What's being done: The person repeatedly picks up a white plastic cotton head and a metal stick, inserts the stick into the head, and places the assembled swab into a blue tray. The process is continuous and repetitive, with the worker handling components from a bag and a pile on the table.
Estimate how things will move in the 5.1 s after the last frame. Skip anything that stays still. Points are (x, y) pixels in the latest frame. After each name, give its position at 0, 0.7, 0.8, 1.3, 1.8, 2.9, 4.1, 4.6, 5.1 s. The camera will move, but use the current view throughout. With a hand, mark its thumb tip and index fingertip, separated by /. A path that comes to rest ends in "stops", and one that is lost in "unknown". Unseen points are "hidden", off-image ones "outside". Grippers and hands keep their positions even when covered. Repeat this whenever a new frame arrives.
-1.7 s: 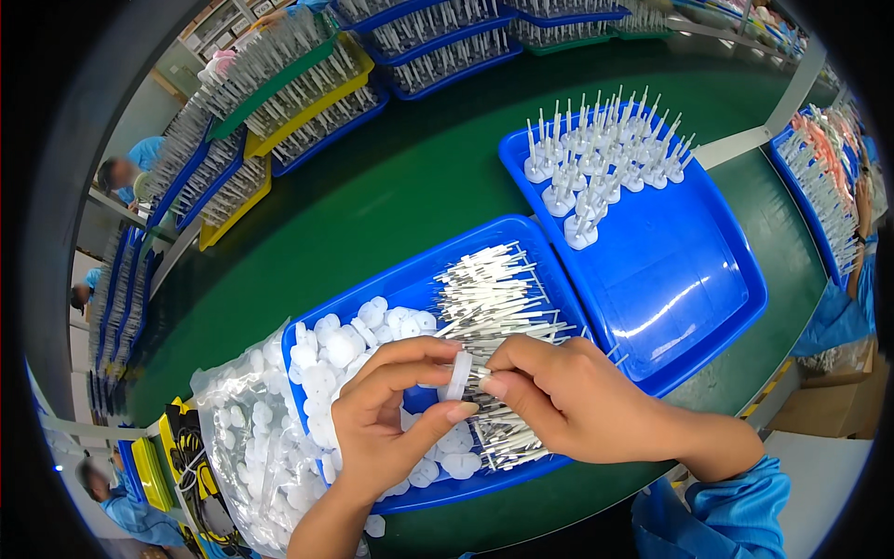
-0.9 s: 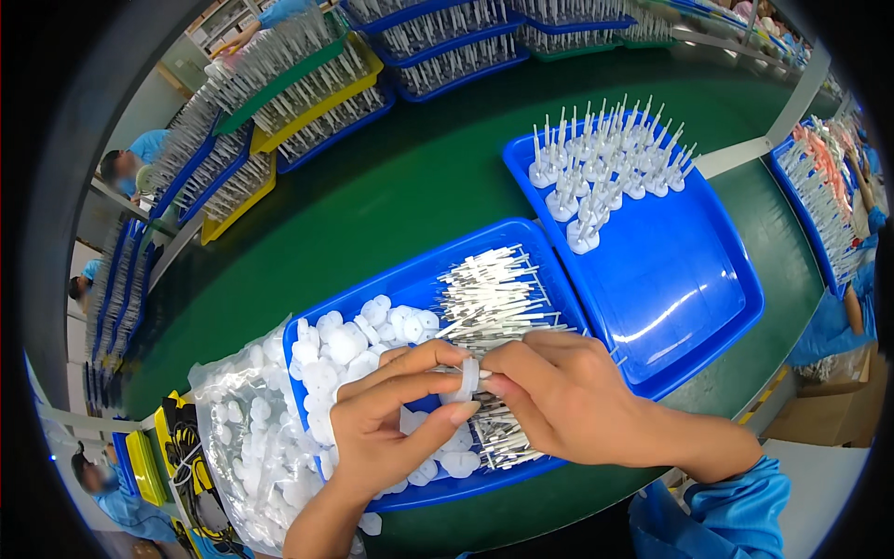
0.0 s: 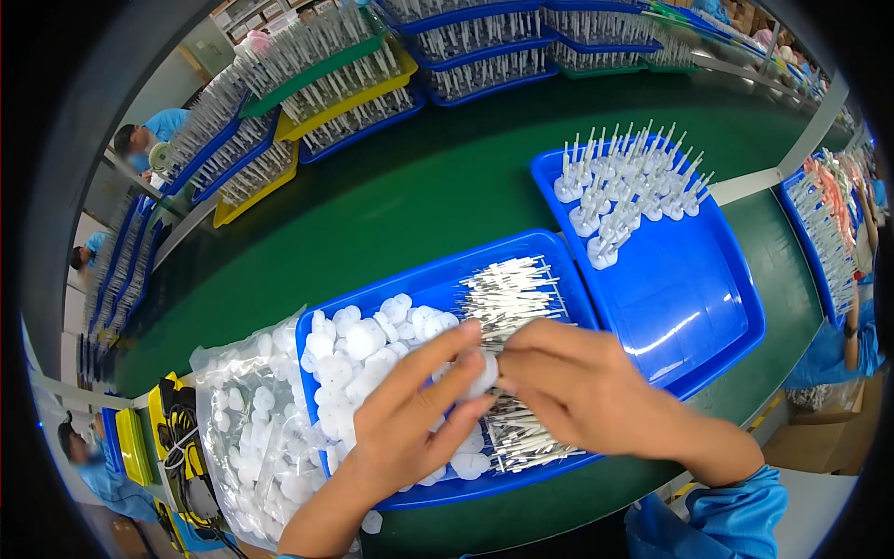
white plastic head: (479, 373) (455, 345) (460, 350) (475, 357) (483, 370) (484, 378) (468, 355) (470, 353) (478, 369)
white-sleeved metal stick: hidden hidden hidden hidden hidden hidden (477, 405) (488, 400) (511, 410)
white-sleeved metal stick: hidden (499, 336) (500, 359) (494, 362) (498, 370) hidden hidden hidden hidden
white-sleeved metal stick: hidden hidden hidden hidden hidden hidden (528, 349) (515, 356) (500, 371)
left hand: (481, 393)/(479, 356) (437, 345)/(451, 335) (442, 351)/(455, 347) (466, 388)/(461, 361) (464, 401)/(471, 371) (486, 405)/(481, 363) (432, 361)/(443, 358) (447, 369)/(449, 351) (469, 405)/(467, 367)
right hand: (521, 389)/(508, 374) (522, 348)/(503, 331) (516, 365)/(495, 341) (508, 374)/(518, 360) (508, 379)/(517, 369) (514, 382)/(509, 368) (520, 360)/(522, 342) (527, 368)/(517, 350) (509, 383)/(517, 365)

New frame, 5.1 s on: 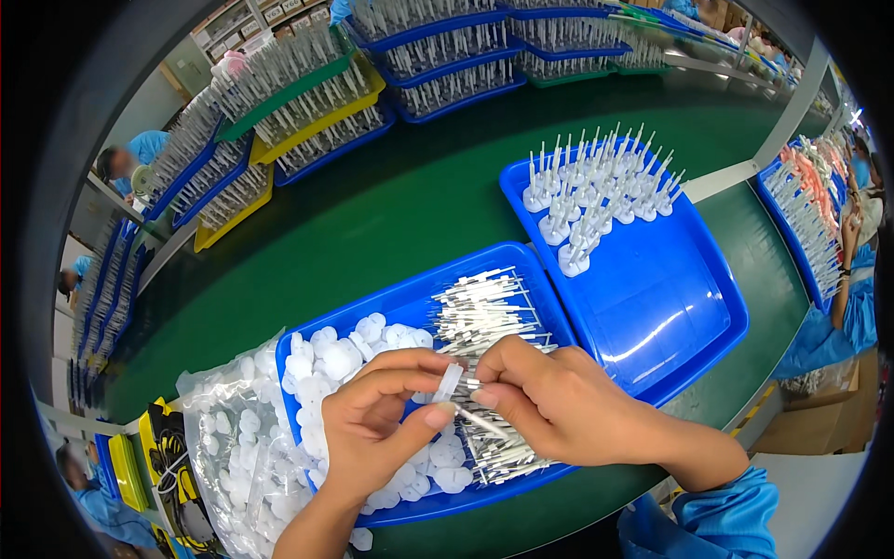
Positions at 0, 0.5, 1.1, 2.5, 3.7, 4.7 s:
white plastic head: (448, 383) (460, 394) (454, 401) (680, 224) (672, 226) (672, 226)
white-sleeved metal stick: (482, 422) (486, 451) hidden (691, 211) (676, 214) (676, 214)
white-sleeved metal stick: hidden hidden hidden hidden (495, 355) (481, 376)
left hand: (447, 419)/(441, 382) (452, 427)/(452, 396) (467, 427)/(460, 387) (449, 443)/(434, 415) (430, 372)/(436, 358) (424, 388)/(428, 371)
right hand: (484, 396)/(492, 377) (486, 399)/(497, 387) (492, 403)/(486, 387) (684, 228)/(686, 238) (499, 372)/(494, 369) (497, 382)/(490, 372)

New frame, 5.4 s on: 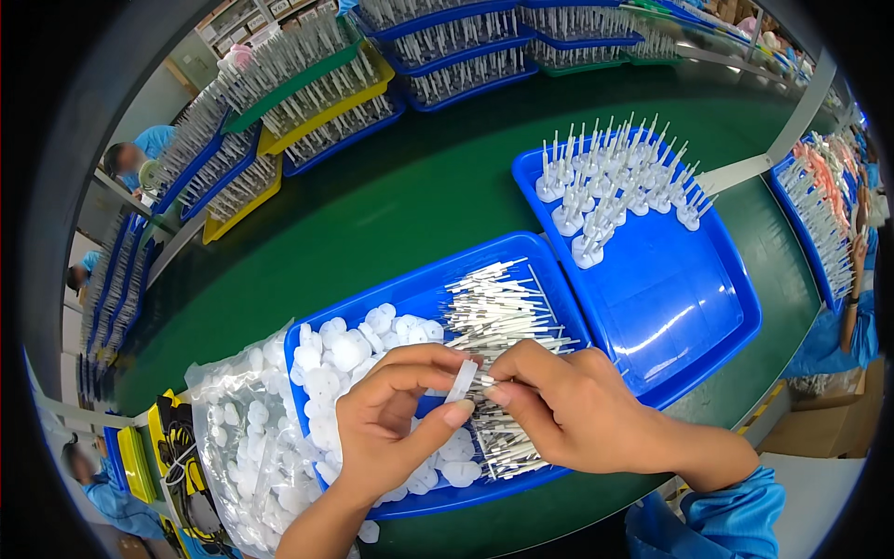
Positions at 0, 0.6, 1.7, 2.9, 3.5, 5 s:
white plastic head: (461, 382) (469, 394) (468, 400) (408, 335) (423, 350) (423, 369)
white-sleeved metal stick: (489, 380) (490, 393) hidden (443, 356) (408, 387) (390, 393)
white-sleeved metal stick: hidden hidden hidden (562, 318) (529, 328) (583, 317)
left hand: (464, 417)/(459, 382) (464, 429)/(465, 394) (471, 418)/(466, 388) (386, 342)/(401, 330) (395, 344)/(410, 333) (398, 350)/(415, 347)
right hand: (498, 394)/(504, 383) (494, 403)/(512, 394) (498, 406)/(486, 386) (568, 334)/(556, 324) (536, 335)/(527, 328) (586, 318)/(578, 301)

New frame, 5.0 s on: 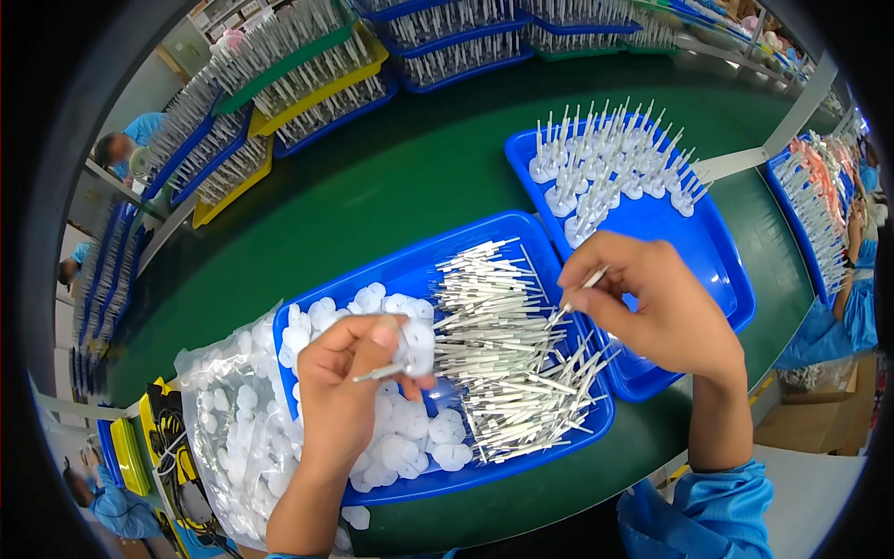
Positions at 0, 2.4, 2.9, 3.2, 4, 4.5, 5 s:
white plastic head: (413, 348) (455, 364) (458, 375) (460, 378) (463, 378) (467, 381) (418, 334)
white-sleeved metal stick: (380, 373) (488, 399) hidden hidden hidden hidden (396, 383)
white-sleeved metal stick: (577, 296) (497, 363) (488, 372) (487, 375) hidden hidden (422, 384)
left hand: (388, 328)/(405, 326) (430, 379)/(439, 358) (456, 408)/(453, 371) (451, 409)/(457, 375) (470, 404)/(460, 362) (471, 405)/(470, 369) (401, 333)/(401, 304)
right hand: (580, 297)/(572, 280) (503, 379)/(507, 363) (495, 391)/(506, 374) (494, 387)/(504, 374) (495, 382)/(495, 370) (496, 385)/(490, 370) (504, 264)/(493, 250)

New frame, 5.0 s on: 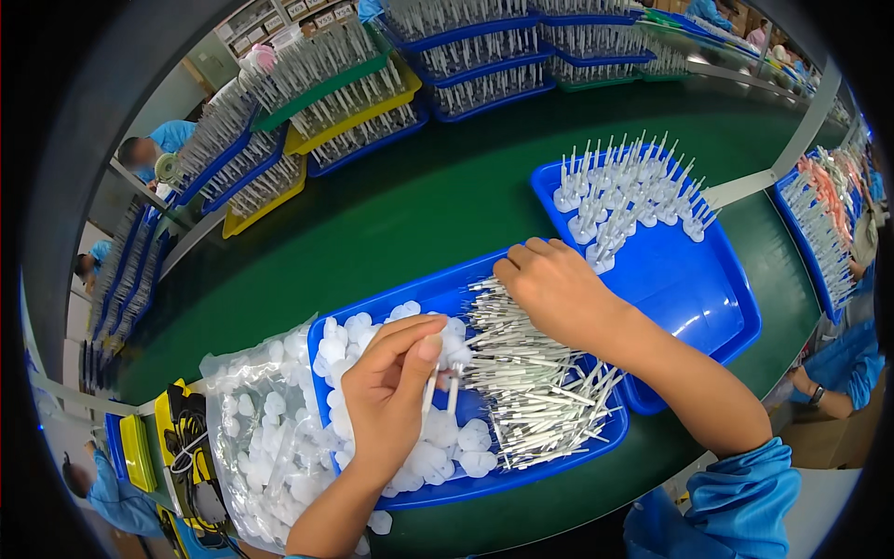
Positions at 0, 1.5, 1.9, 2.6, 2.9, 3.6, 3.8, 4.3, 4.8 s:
white plastic head: (450, 349) (487, 365) (490, 371) (495, 383) (497, 382) (490, 387) (492, 389) (489, 380) (494, 389)
white-sleeved metal stick: (429, 394) (496, 414) (501, 415) (500, 442) (509, 438) hidden hidden hidden hidden
white-sleeved metal stick: (453, 395) (513, 400) (513, 404) hidden hidden hidden hidden hidden hidden
left hand: (435, 348)/(435, 322) (467, 395)/(466, 368) (475, 404)/(472, 373) (471, 417)/(474, 385) (478, 417)/(480, 382) (499, 417)/(489, 366) (498, 417)/(491, 371) (492, 413)/(495, 389) (494, 415)/(494, 377)
right hand: (527, 288)/(517, 275) (531, 380)/(533, 375) (518, 391)/(527, 376) (512, 396)/(523, 384) (511, 391)/(527, 381) (517, 392)/(513, 374) stops

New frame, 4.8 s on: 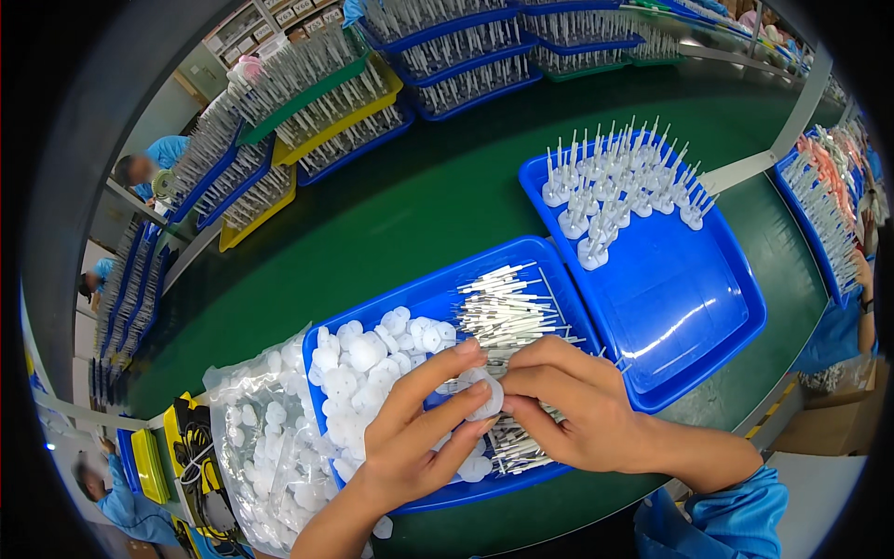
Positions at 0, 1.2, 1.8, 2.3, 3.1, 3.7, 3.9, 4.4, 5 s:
white plastic head: (483, 395) (676, 225) stops
white plastic head: hidden hidden (399, 325) (459, 358) (548, 458) (467, 375) (465, 376) (472, 381) (481, 391)
bunch of white-sleeved metal sticks: hidden hidden hidden (518, 406) (526, 354) (530, 373) (525, 382) (521, 391) (522, 404)
left hand: (486, 420)/(483, 383) (373, 364)/(356, 337) (374, 332)/(397, 302) (435, 365)/(458, 344) (524, 466)/(551, 448) (442, 385)/(452, 372) (440, 389)/(446, 374) (472, 413)/(465, 380) (472, 420)/(478, 390)
right hand: (509, 400)/(502, 384) (582, 281)/(581, 264) (531, 287)/(510, 272) (502, 395)/(479, 407) (527, 350)/(488, 311) (512, 385)/(505, 361) (506, 398)/(505, 367) (517, 405)/(506, 374) (530, 401)/(514, 384)

